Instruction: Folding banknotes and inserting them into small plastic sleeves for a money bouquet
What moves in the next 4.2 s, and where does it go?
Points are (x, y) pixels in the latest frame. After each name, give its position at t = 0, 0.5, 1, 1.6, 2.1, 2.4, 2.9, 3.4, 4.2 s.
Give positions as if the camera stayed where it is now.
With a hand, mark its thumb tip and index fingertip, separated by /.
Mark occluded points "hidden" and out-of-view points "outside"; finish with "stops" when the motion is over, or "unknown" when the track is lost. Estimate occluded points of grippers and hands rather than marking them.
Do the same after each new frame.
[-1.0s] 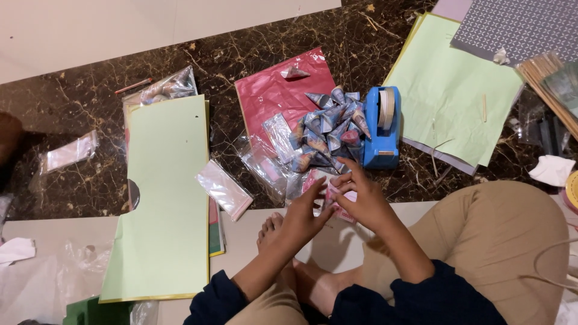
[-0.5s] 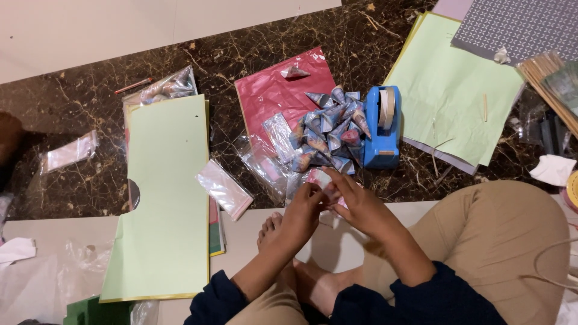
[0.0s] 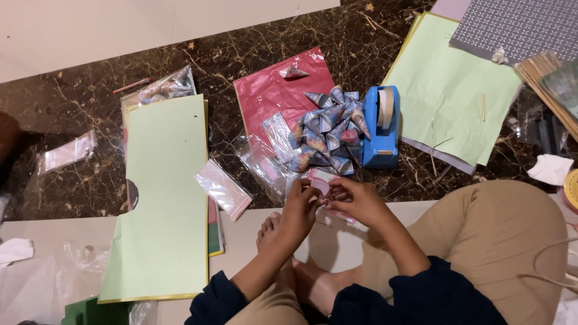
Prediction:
small piece of clear tape: hidden hidden hidden (384, 152) (383, 161) (384, 160) (383, 170) (320, 188) hidden
left hand: (325, 201)/(319, 200) (325, 204)/(323, 197) (324, 202)/(324, 197) (325, 201)/(323, 196) (324, 196)/(320, 193) (320, 195)/(319, 194) (316, 192)/(314, 191) stops
right hand: (330, 210)/(328, 187) (330, 208)/(329, 185) (387, 148)/(402, 144) (387, 147)/(392, 147) (384, 162)/(387, 163) (385, 163)/(388, 162) (387, 169)/(387, 170) (322, 190)/(324, 187) (320, 191)/(323, 188)

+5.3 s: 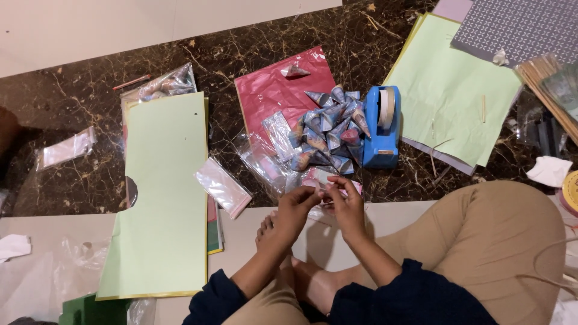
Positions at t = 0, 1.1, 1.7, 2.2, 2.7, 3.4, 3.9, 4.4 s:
pink banknote in clear sleeve: hidden (331, 193) (330, 192) (321, 181) (307, 174) (316, 177) (317, 184) (325, 189)
left hand: (323, 195)/(322, 192) (310, 189)/(303, 179) (309, 191)/(302, 182) (314, 187)/(308, 184) (303, 192)/(303, 188) (309, 191)/(306, 181) (305, 194)/(304, 190) (308, 195)/(313, 186)
right hand: (330, 186)/(330, 179) (346, 176)/(353, 162) (348, 208)/(354, 190) (335, 194)/(340, 183) (317, 218)/(313, 204) (325, 204)/(325, 194) (332, 198)/(325, 194) (338, 198)/(333, 191)

